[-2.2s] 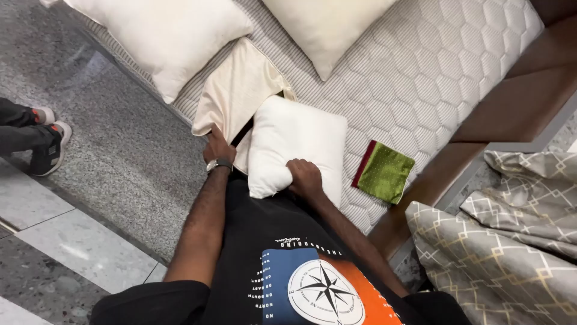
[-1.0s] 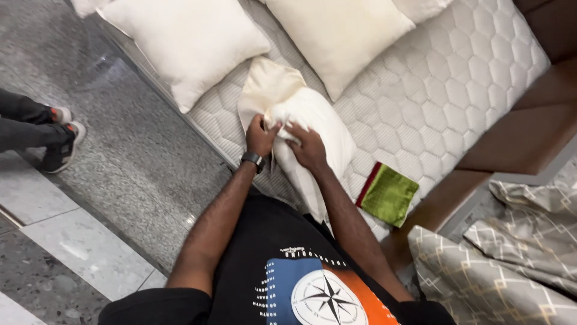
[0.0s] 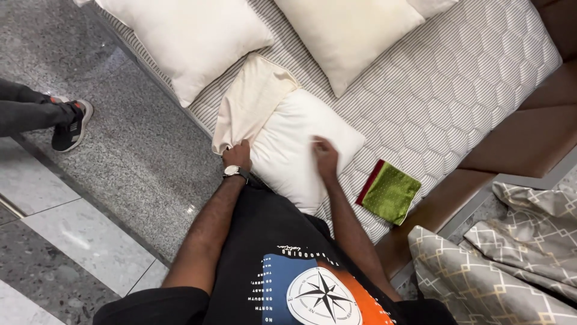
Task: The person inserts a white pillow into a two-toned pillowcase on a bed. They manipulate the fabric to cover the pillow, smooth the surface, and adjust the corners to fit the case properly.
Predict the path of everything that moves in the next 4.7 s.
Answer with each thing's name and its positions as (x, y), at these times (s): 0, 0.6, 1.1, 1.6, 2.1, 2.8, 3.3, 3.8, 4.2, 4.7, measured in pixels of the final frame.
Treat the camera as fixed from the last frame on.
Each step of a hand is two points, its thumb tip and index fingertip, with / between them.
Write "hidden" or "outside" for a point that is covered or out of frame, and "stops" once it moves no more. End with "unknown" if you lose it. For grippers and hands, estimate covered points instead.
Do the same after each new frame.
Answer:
small white pillow insert: (299, 150) (304, 145) (317, 129) (297, 129) (294, 152) (301, 166) (293, 177) (293, 174) (296, 172) (282, 172)
green and purple pillowcase with cream back: (251, 99) (248, 98) (249, 91) (268, 71) (281, 90) (287, 109) (292, 121) (285, 122) (291, 118) (306, 123)
left hand: (244, 154)/(243, 147) (245, 155)/(245, 148) (248, 137)/(243, 130) (261, 87)/(265, 83) (289, 114)/(280, 97) (294, 121)/(290, 120) (279, 134)/(278, 129) (267, 150)/(267, 144) (266, 141)/(266, 135) (270, 130)/(257, 96)
right hand: (313, 146)/(314, 137) (330, 150)/(331, 154) (329, 151)/(337, 137) (302, 189)/(305, 176) (320, 163)/(319, 166) (305, 131)/(315, 127) (305, 156)/(308, 150) (320, 139)/(324, 139) (327, 137)/(320, 138) (325, 162)/(327, 147)

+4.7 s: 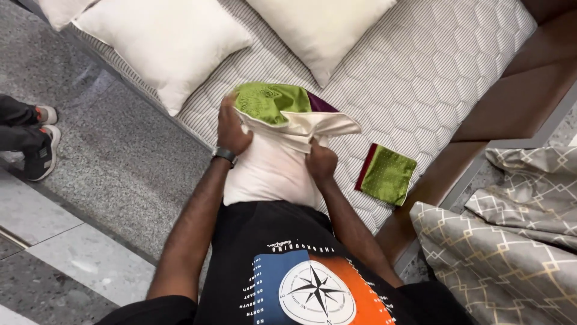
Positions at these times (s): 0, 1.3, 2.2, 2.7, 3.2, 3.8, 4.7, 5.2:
small white pillow insert: (270, 165) (278, 157) (273, 145) (252, 142) (253, 140) (263, 148) (250, 145) (245, 149)
green and purple pillowcase with cream back: (287, 113) (274, 99) (285, 88) (279, 88) (288, 87) (277, 91) (269, 84) (265, 84)
left hand: (251, 125)/(232, 92) (286, 135)/(280, 95) (252, 93)/(255, 95) (261, 93)/(251, 75) (263, 94)/(253, 90) (271, 121)/(252, 110) (250, 121)/(222, 101) (243, 121)/(231, 111)
right hand: (312, 149)/(312, 134) (314, 146)/(313, 150) (276, 138)/(300, 115) (248, 126)/(261, 96) (256, 116)/(265, 93) (281, 113)/(284, 108) (275, 125)/(278, 114) (274, 129)/(274, 125)

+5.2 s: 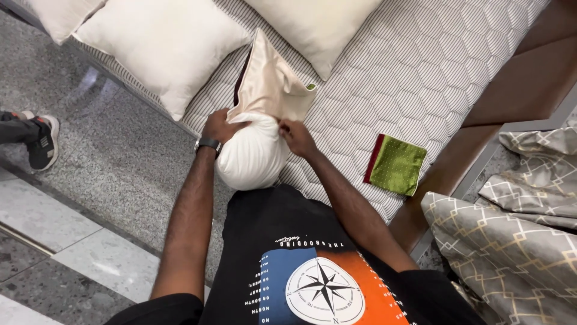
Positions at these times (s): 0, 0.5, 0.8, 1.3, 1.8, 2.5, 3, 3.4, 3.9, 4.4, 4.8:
small white pillow insert: (253, 151) (256, 156) (270, 157) (293, 162) (264, 151) (268, 151) (262, 152) (264, 154) (265, 103) (277, 113) (274, 110)
green and purple pillowcase with cream back: (270, 86) (266, 93) (268, 80) (290, 105) (288, 101) (284, 99) (285, 101) (279, 95) (239, 75) (238, 96) (238, 90)
left hand: (250, 124)/(239, 115) (242, 127)/(241, 120) (244, 131)/(239, 126) (272, 151)/(263, 129) (278, 169)/(268, 117) (286, 156)/(289, 125) (282, 144)/(289, 128) (259, 129)/(259, 117) (229, 134)/(233, 128) (240, 140)/(260, 146) (227, 128)/(226, 134)
right hand: (281, 130)/(281, 126) (292, 142)/(294, 133) (319, 128)/(315, 129) (325, 139)/(334, 136) (274, 165)/(268, 143) (306, 122)/(308, 119) (304, 136)/(305, 132) (279, 143)/(279, 131) (286, 160)/(288, 119) (250, 177)/(242, 144) (246, 174)/(238, 145)

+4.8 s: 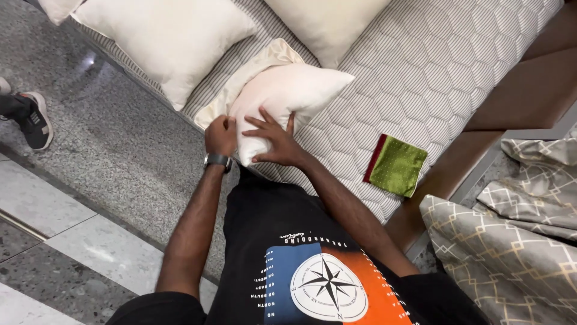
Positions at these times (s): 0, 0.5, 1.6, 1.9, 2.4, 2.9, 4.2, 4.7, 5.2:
small white pillow insert: (281, 101) (281, 102) (282, 72) (281, 73) (280, 72) (285, 80) (279, 82) (259, 105) (265, 118)
green and purple pillowcase with cream back: (245, 79) (259, 72) (242, 76) (236, 76) (236, 76) (239, 73) (238, 80) (234, 81) (243, 82)
left hand: (233, 118)/(232, 124) (236, 110)/(234, 109) (256, 104)/(238, 103) (263, 118)/(241, 105) (246, 110)/(240, 104) (246, 111)/(239, 108) (247, 129)/(233, 112) (239, 141)/(225, 123) (244, 119)/(227, 125)
right hand: (251, 165)/(244, 136) (269, 148)/(263, 135) (257, 94)/(257, 93) (264, 91)/(262, 93) (259, 96)/(256, 97) (271, 140)/(254, 112) (266, 144)/(248, 116) (255, 113)/(271, 66) (259, 127)/(256, 94)

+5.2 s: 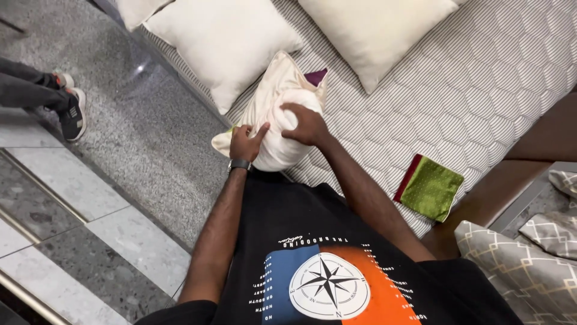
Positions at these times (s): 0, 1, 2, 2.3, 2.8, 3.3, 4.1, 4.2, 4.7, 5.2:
small white pillow insert: (288, 128) (294, 154) (341, 155) (328, 154) (320, 159) (326, 155) (318, 126) (313, 125) (294, 113) (288, 107)
green and purple pillowcase with cream back: (272, 93) (285, 110) (336, 102) (321, 102) (312, 103) (317, 106) (297, 89) (290, 86) (272, 92) (271, 93)
left hand: (269, 127)/(252, 131) (287, 131)/(279, 128) (336, 144)/(323, 131) (321, 147)/(308, 133) (309, 143)/(304, 132) (331, 159)/(317, 131) (309, 132)/(294, 112) (304, 129)/(286, 113) (283, 128)/(266, 113) (274, 134)/(264, 119)
right hand: (282, 135)/(283, 104) (302, 153)/(305, 117) (382, 152)/(390, 137) (335, 145)/(352, 124) (318, 136)/(330, 125) (326, 114)/(328, 101) (314, 161)/(329, 134) (293, 175)/(308, 143) (289, 141)/(286, 129) (271, 141)/(269, 131)

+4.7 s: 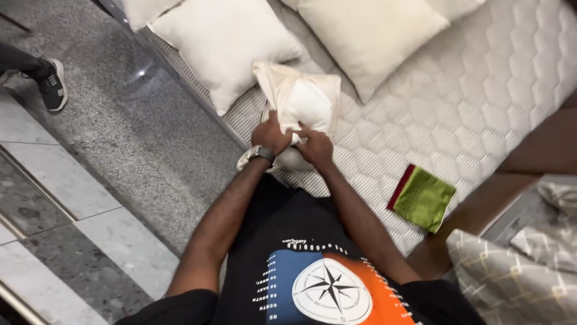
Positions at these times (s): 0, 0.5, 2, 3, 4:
small white pillow insert: (302, 116) (296, 110) (283, 109) (314, 159) (328, 172)
green and purple pillowcase with cream back: (281, 95) (279, 95) (285, 112) (330, 132) (331, 141)
left hand: (290, 130)/(274, 115) (280, 136)/(271, 121) (281, 150)/(281, 126) (300, 173)/(304, 146) (307, 165)/(298, 159)
right hand: (295, 143)/(292, 131) (278, 143)/(276, 133) (274, 152)/(281, 121) (321, 176)/(327, 160) (354, 180)/(360, 172)

